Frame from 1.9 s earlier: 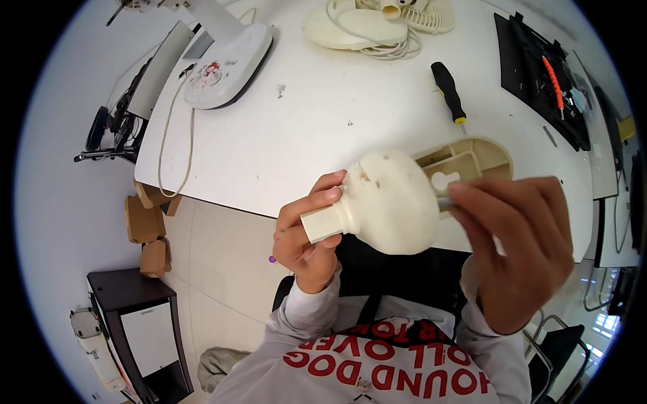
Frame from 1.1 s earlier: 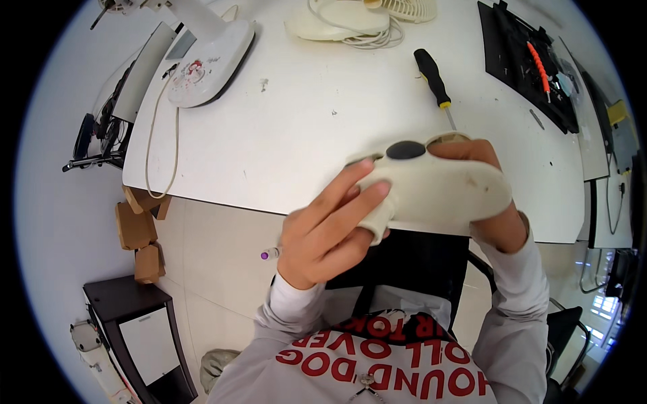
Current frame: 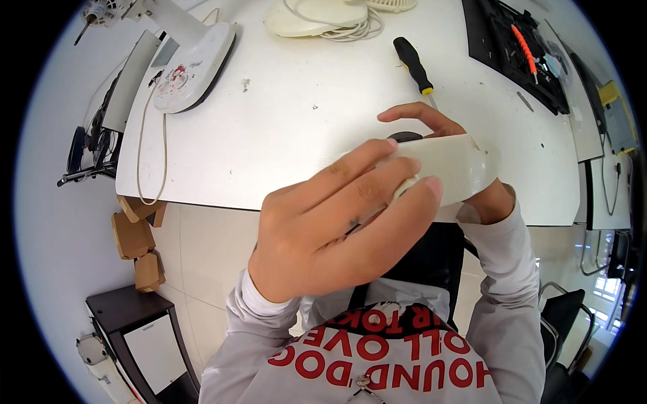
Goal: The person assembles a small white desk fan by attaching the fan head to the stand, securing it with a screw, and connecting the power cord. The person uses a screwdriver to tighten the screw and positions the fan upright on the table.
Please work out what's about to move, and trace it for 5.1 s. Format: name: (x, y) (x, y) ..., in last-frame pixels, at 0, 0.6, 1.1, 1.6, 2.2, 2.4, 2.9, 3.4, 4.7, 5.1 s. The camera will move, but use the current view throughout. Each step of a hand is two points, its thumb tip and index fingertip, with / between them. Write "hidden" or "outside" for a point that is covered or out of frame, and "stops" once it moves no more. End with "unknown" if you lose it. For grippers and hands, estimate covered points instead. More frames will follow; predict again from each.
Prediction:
cream plastic fan clamp base: (435, 170) (434, 189) (436, 192) (446, 205) (444, 221) (439, 228) (435, 256) (406, 158) (339, 113) (339, 113)
black and yellow screwdriver: (427, 90) (427, 90) (427, 90) (427, 90) (427, 90) (427, 90) (427, 90) (427, 90) (427, 90) (441, 85)
left hand: (411, 206)/(414, 167) (409, 252)/(414, 191) (430, 278)/(432, 218) (465, 274)/(455, 229) (462, 293)/(464, 251) (463, 296)/(458, 261) (461, 294)/(439, 305) (369, 200)/(337, 184) (380, 195)/(371, 177) (380, 202)/(368, 180)
right hand: (420, 162)/(391, 130) (424, 204)/(372, 155) (425, 213)/(384, 174) (456, 210)/(400, 185) (445, 233)/(406, 194) (442, 231)/(405, 194) (434, 275)/(401, 232) (451, 171)/(444, 152) (433, 145)/(427, 111) (425, 59)/(433, 51)

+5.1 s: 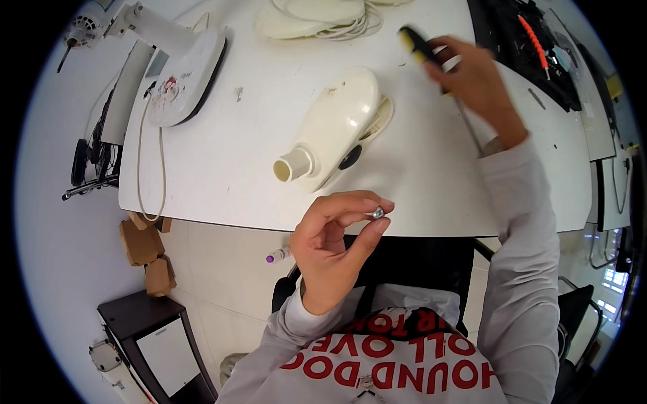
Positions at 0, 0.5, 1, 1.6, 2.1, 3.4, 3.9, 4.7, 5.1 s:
cream plastic fan clamp base: (336, 126) (336, 126) (336, 126) (336, 126) (336, 126) (279, 107) (203, 102) (218, 92) (217, 62)
black and yellow screwdriver: (446, 85) (541, 134) (527, 138) (531, 144) (527, 173) (486, 151) (436, 193) (410, 206) (433, 185)
silver metal bolt: (376, 213) (390, 209) (392, 201) (403, 209) (353, 214) outside (311, 113) (277, 153) hidden
left hand: (382, 223)/(368, 203) (399, 218)/(383, 198) (400, 209)/(380, 194) (404, 209)/(398, 192) (367, 216)/(340, 203) (234, 124)/(211, 128) (170, 151)/(191, 122) (172, 140)/(190, 111) (158, 98)/(191, 107)
right hand: (427, 57)/(435, 47) (578, 131)/(555, 80) (573, 137)/(545, 90) (576, 144)/(552, 94) (580, 161)/(561, 105) (526, 198)/(485, 184) (487, 226)/(469, 211) (465, 225)/(447, 211) (477, 216)/(454, 202)

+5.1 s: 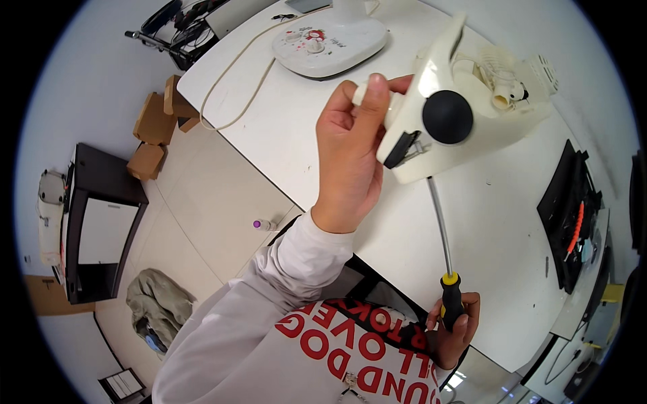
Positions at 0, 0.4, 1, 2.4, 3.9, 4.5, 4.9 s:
cream plastic fan clamp base: (445, 116) (463, 120) (470, 128) (585, 354) (425, 76) (388, 55) (395, 63)
black and yellow screwdriver: (450, 276) (459, 275) (460, 272) (484, 307) (477, 247) (487, 246) (508, 239)
left hand: (370, 73)/(381, 105) (392, 72)/(393, 109) (403, 70)/(405, 109) unknown
right hand: (469, 316)/(455, 297) (472, 316)/(456, 297) (474, 314)/(458, 296) (492, 291)/(483, 267) (502, 305)/(517, 279) (452, 351)/(540, 340) (491, 363)/(539, 361)

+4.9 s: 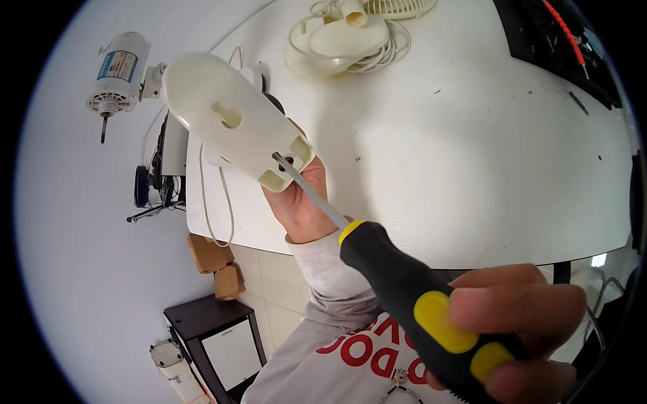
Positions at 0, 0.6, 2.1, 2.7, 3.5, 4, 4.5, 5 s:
cream plastic fan clamp base: (240, 121) (326, 184) (343, 267) (363, 281) (384, 239) (396, 263) (377, 270) (402, 265)
black and yellow screwdriver: (354, 234) hidden hidden (544, 224) hidden hidden hidden hidden
silver metal bolt: hidden (352, 208) (356, 236) (362, 250) (388, 235) (395, 241) (376, 254) (398, 244)
left hand: (254, 148)/(259, 137) (243, 211)/(250, 168) (273, 261)/(286, 232) (258, 267)/(296, 232) (307, 234)/(312, 219) (287, 267)/(322, 224) (269, 272)/(311, 234) (275, 272)/(318, 232)
right hand: outside (555, 232)/(567, 202) (546, 243)/(567, 209) (563, 244)/(544, 206) (558, 274)/(575, 217) (557, 257)/(569, 222) (557, 272)/(568, 220) (553, 254)/(569, 215)

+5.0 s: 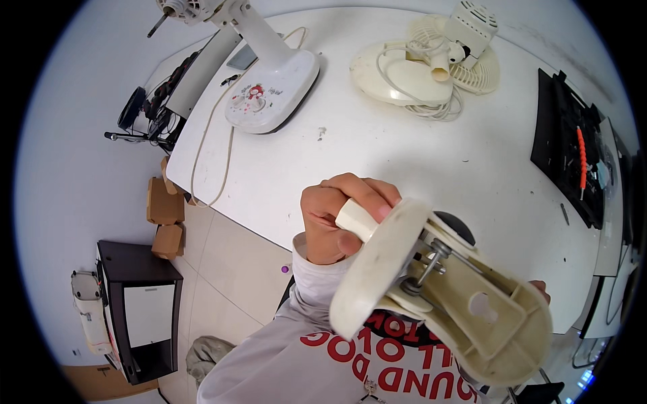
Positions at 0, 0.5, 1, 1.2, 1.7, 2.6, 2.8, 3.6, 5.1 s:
cream plastic fan clamp base: (433, 281) (435, 280) (436, 281) (437, 277) (443, 283) (436, 284) (428, 288) (600, 211) (575, 243)
left hand: (323, 259)/(358, 236) (324, 264)/(362, 236) (335, 262)/(365, 238) (340, 257)/(366, 232) (339, 267)/(363, 239) (331, 271)/(360, 235) (330, 266)/(358, 234) (555, 294)/(521, 276) (549, 353)/(537, 379)
right hand: (509, 314)/(528, 290) (514, 315)/(531, 294) (524, 318)/(523, 296) (512, 313)/(521, 294) (519, 316)/(518, 295) (521, 320)/(522, 296) (522, 321)/(522, 292) (551, 291)/(549, 266) (503, 290)/(511, 259)

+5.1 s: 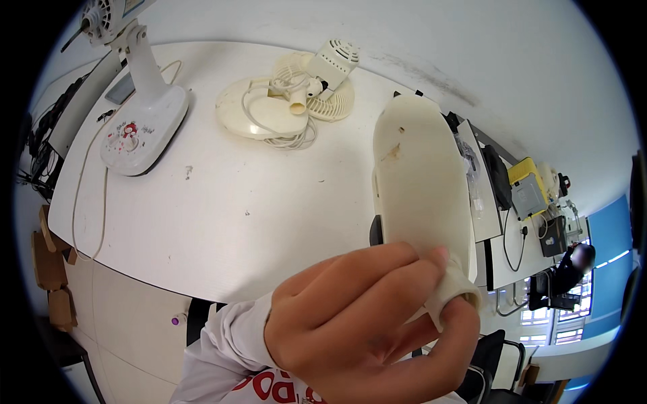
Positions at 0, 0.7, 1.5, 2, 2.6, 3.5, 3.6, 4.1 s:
cream plastic fan clamp base: (425, 207) (367, 224) (361, 244) (375, 240) (377, 237) (374, 223) (372, 222) (386, 231)
left hand: (445, 287)/(442, 297) (409, 316)/(384, 318) (402, 331)/(371, 333) (398, 331)/(375, 318) (387, 331)/(362, 305) (390, 300)/(359, 287) (393, 294)/(362, 282) (411, 303)/(384, 300)
right hand: (388, 277)/(386, 251) (399, 273)/(380, 260) (429, 280)/(413, 267) (428, 281)/(422, 275) (437, 284)/(426, 272) (435, 271)/(420, 262) (434, 272)/(423, 262) (431, 274)/(415, 262)

